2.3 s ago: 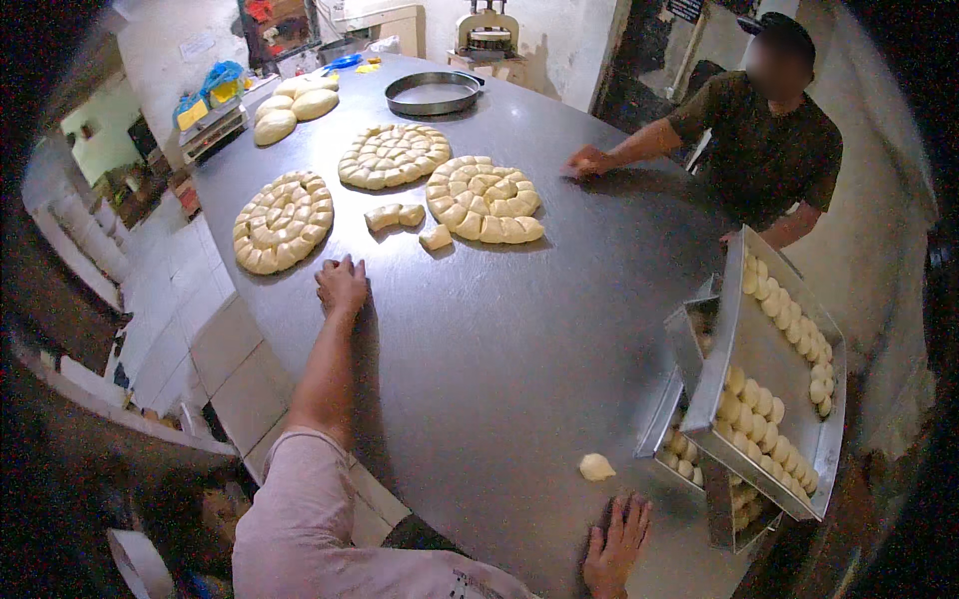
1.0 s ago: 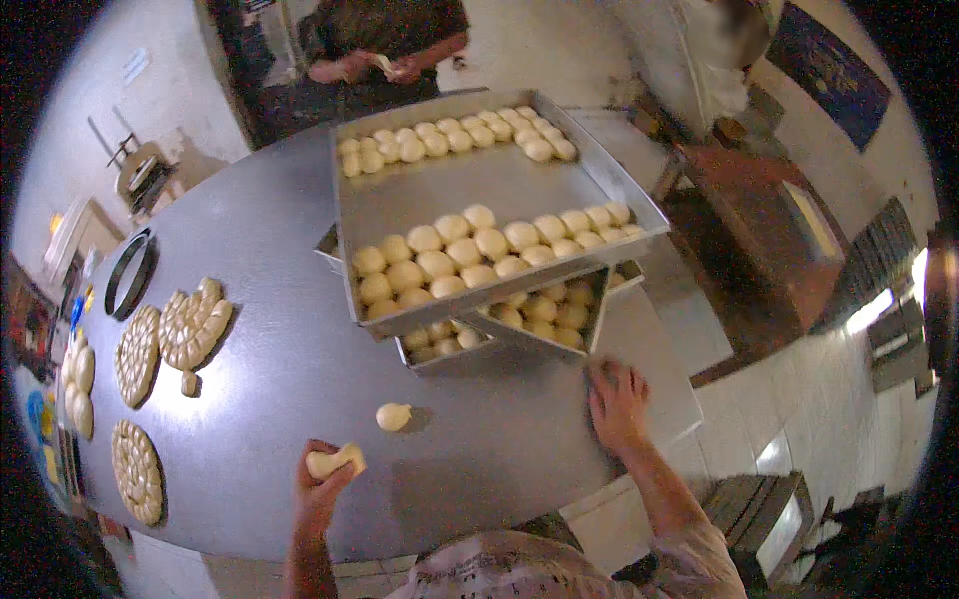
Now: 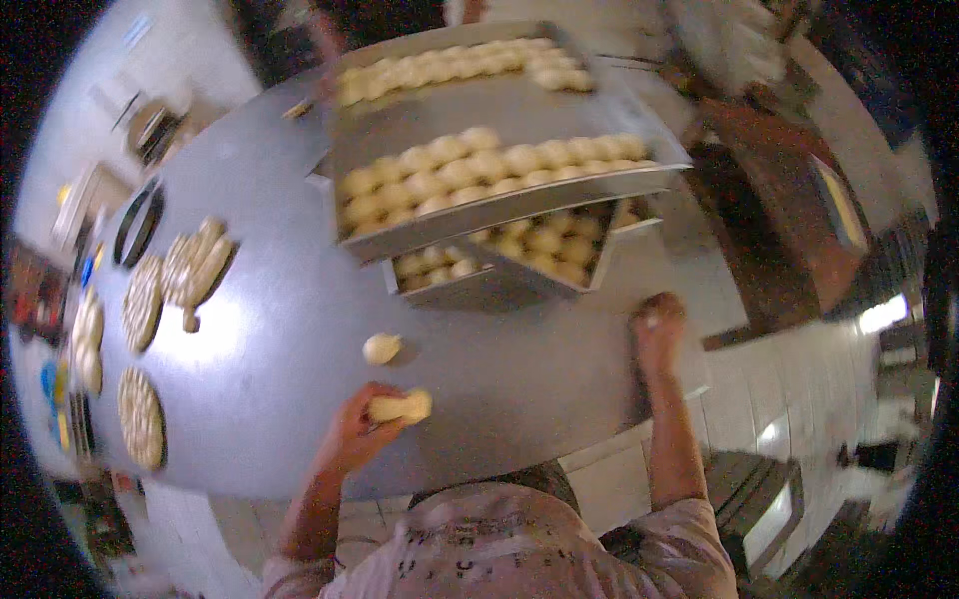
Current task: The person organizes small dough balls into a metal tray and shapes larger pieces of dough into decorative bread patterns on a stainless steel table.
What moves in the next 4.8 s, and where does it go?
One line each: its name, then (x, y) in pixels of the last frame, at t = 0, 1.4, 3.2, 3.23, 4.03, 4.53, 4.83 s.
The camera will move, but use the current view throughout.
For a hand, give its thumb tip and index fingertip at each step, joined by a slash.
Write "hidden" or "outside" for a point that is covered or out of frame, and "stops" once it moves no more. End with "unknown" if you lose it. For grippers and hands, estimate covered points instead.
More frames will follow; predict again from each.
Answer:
small round dough lump: (381, 349) (381, 349) (381, 349) (381, 349) (417, 346) stops
short strip of dough pieces: (399, 406) (351, 384) hidden hidden hidden hidden hidden
left hand: (402, 422)/(398, 398) (357, 376)/(350, 375) (433, 403)/(449, 391) (420, 395)/(430, 379) (422, 361)/(421, 337) (393, 349)/(384, 324) (221, 326)/(208, 324)
right hand: (642, 312)/(651, 304) (621, 348)/(628, 320) (587, 405)/(584, 387) (606, 393)/(607, 375) (656, 328)/(668, 316) (728, 137)/(728, 123) (659, 170)/(660, 163)

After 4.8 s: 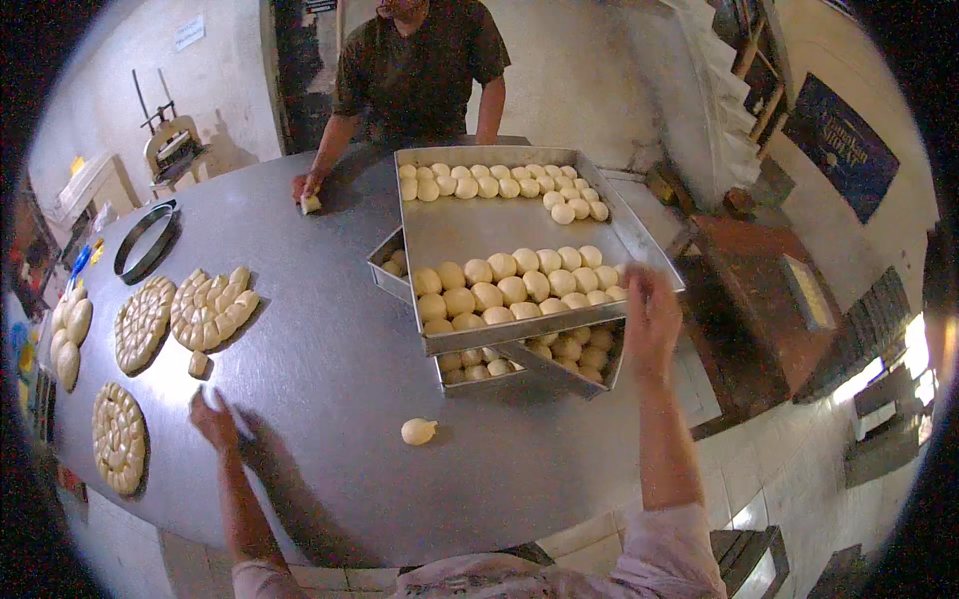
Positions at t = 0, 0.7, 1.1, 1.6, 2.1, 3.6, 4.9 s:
small round dough lump: (418, 431) (418, 431) (418, 431) (414, 435) (407, 435) (408, 388) (408, 388)
small square dough piece: (199, 365) (469, 470) hidden hidden hidden hidden hidden
slab of segmented dough: (118, 437) (118, 437) (118, 437) (118, 437) (118, 437) (118, 437) (268, 470)
left hand: (217, 391)/(202, 386) (408, 478)/(423, 457) (402, 444)/(404, 424) (414, 438)/(416, 425) (413, 436)/(404, 428) (147, 489)/(144, 499) (219, 487)/(235, 447)
right hand: (627, 283)/(628, 277) (472, 476)/(473, 453) (607, 411)/(621, 395) (599, 424)/(608, 415) (624, 408)/(635, 396) (394, 500)/(371, 468) (379, 470)/(362, 451)

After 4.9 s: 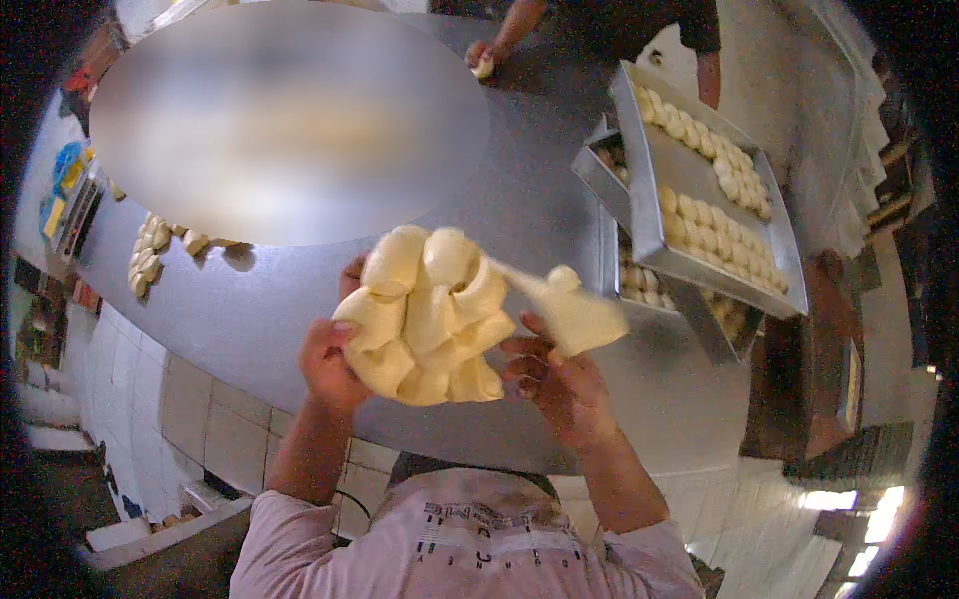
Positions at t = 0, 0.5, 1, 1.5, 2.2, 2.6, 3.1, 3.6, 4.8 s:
slab of segmented dough: (426, 317) (439, 332) (440, 329) (440, 329) (440, 329) (440, 329) (440, 329) (440, 329) (451, 332)
small dough ball: hidden hidden (651, 434) hidden hidden (832, 285) hidden hidden hidden
small dough ball: hidden hidden hidden hidden (562, 366) (508, 369) (622, 400) (641, 415) (725, 362)
left hand: (334, 323)/(369, 279) (418, 390)/(417, 366) (435, 397)/(438, 356) (574, 437)/(572, 421) (587, 382)/(580, 362) (557, 377)/(542, 373) (615, 409)/(624, 407) (400, 338)/(385, 324) (441, 366)/(429, 333)
right hand: (558, 353)/(526, 328) (468, 404)/(464, 386) (663, 418)/(671, 398) (675, 371)/(693, 366) (675, 402)/(685, 390) (832, 293)/(833, 285) (631, 408)/(631, 382) (644, 397)/(655, 387) (737, 365)/(734, 351)

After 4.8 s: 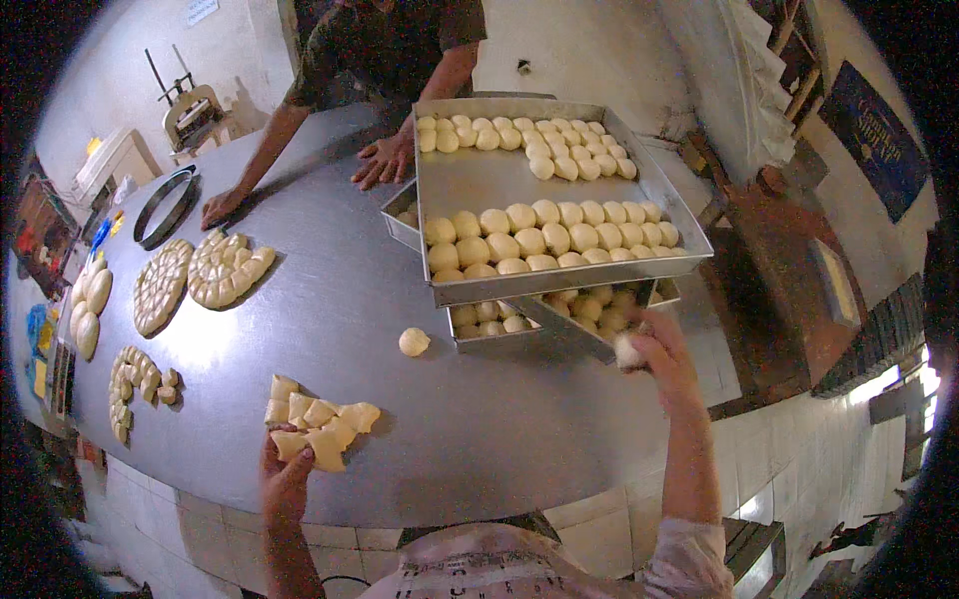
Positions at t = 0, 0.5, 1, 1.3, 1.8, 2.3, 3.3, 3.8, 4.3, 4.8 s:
small dough ball: (629, 350) (650, 389) (619, 402) (644, 403) (447, 201) stops
small dough ball: hidden hidden (386, 456) (382, 450) (364, 473) (397, 438) (564, 460) (634, 404) (652, 389) (674, 372)
small dough ball: hidden hidden (357, 436) (354, 430) (336, 452) (372, 409) (365, 440) (351, 442) (439, 443) (430, 450)
left hand: (311, 453)/(296, 428) (329, 465)/(316, 441) (382, 453)/(372, 429) (375, 445)/(361, 423) (352, 463)/(338, 441) (385, 427)/(376, 402) (380, 443)/(379, 429) (380, 445)/(367, 439) (446, 443)/(441, 430) (415, 448)/(416, 433)
right hand: (642, 348)/(637, 333) (656, 379)/(650, 361) (605, 393)/(618, 380) (635, 406)/(641, 387) (486, 158)/(497, 146) (597, 352)/(594, 342) (558, 462)/(554, 437) (612, 397)/(625, 392) (612, 396)/(624, 387) (675, 367)/(678, 348)

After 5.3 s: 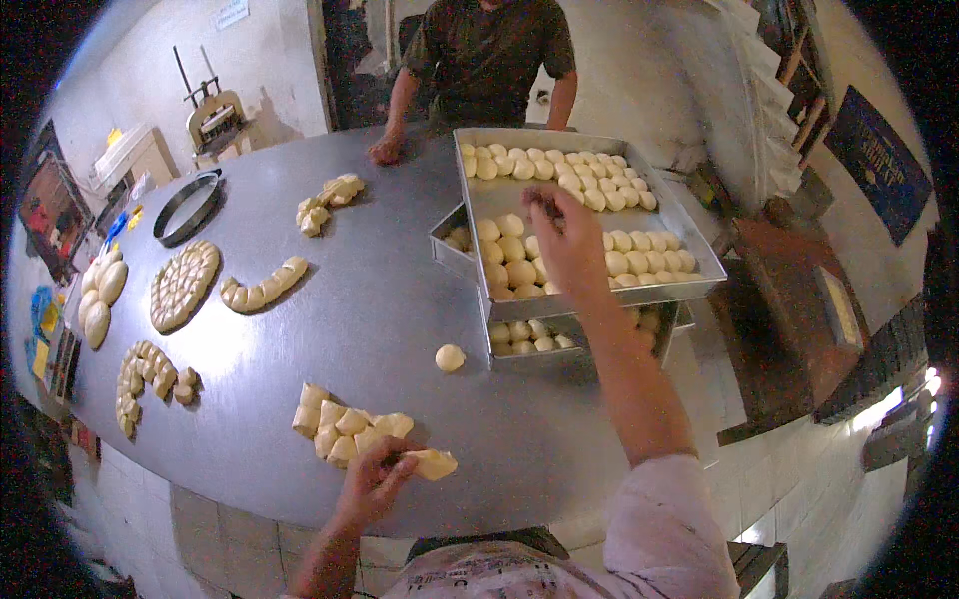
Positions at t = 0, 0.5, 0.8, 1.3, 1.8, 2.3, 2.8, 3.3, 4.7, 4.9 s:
small round dough lump: (450, 358) (450, 358) (455, 358) (487, 445) (477, 440) stops
small dough ball: (430, 464) (554, 470) (589, 457) (618, 436) (643, 417) (699, 344) (559, 249) stops
small dough ball: hidden hidden hidden hidden hidden (337, 341) (435, 418) (531, 450) hidden hidden
left hand: (421, 460)/(422, 454) (502, 454)/(501, 451) (465, 353)/(459, 345) (491, 448)/(488, 435) (428, 428)/(427, 400) (336, 332)/(345, 321) (434, 443)/(439, 398) (512, 452)/(515, 435) (405, 398)/(402, 378) (324, 400)/(311, 385)
right hand: (526, 224)/(525, 216) (587, 486)/(582, 479) (603, 445)/(609, 422) (611, 403)/(621, 395) (628, 409)/(638, 397) (712, 340)/(715, 318) (513, 318)/(511, 289) (534, 450)/(528, 410) (656, 422)/(665, 407) (676, 424)/(682, 415)

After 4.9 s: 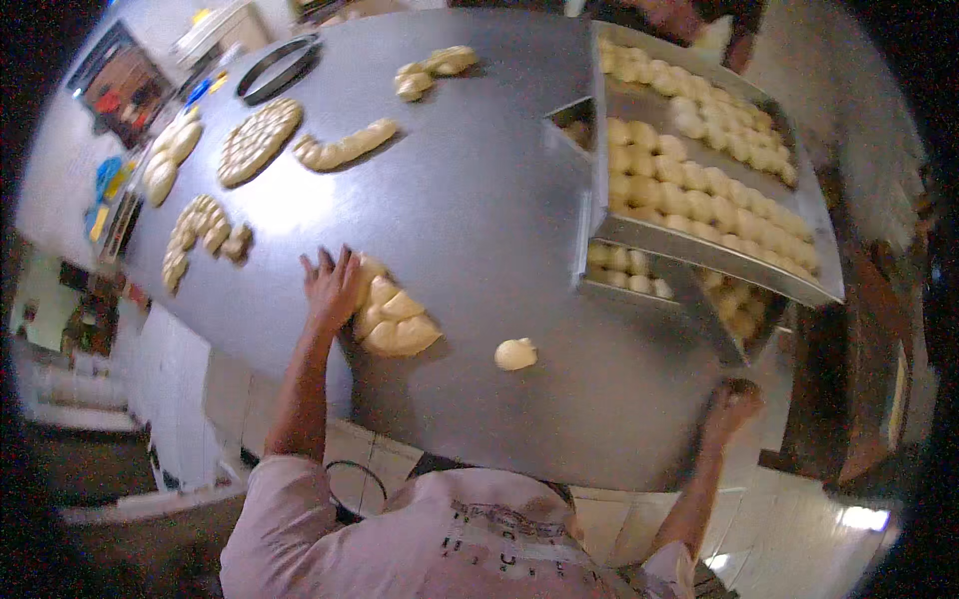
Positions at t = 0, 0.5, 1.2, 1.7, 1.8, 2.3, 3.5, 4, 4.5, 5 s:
small round dough lump: (515, 353) (515, 353) (515, 353) (515, 353) (515, 353) (527, 353) (514, 331) (514, 331) (514, 331) (502, 332)
small dough ball: hidden (834, 167) (699, 156) stops
small dough ball: hidden hidden (668, 388) (554, 424) (555, 434) hidden (740, 431) (723, 166) stops
small dough piece: hidden hidden (487, 395) (509, 428) (506, 427) (504, 420) (462, 361) (487, 382) (566, 428) (660, 430)
left hand: (355, 272)/(345, 254) (267, 257)/(259, 243) (514, 425)/(524, 400) (537, 424)/(555, 407) (520, 424)/(536, 412) (518, 360)/(529, 347) (474, 376)/(471, 353) (450, 390)/(469, 362) (539, 428)/(554, 412) (513, 345)/(519, 324)
right hand: (721, 401)/(731, 394) (840, 184)/(850, 174) (662, 394)/(671, 366) (558, 428)/(556, 398) (569, 440)/(564, 420) (662, 392)/(682, 378) (745, 421)/(753, 408) (747, 127)/(748, 130) (550, 440)/(557, 394) (668, 423)/(685, 399)

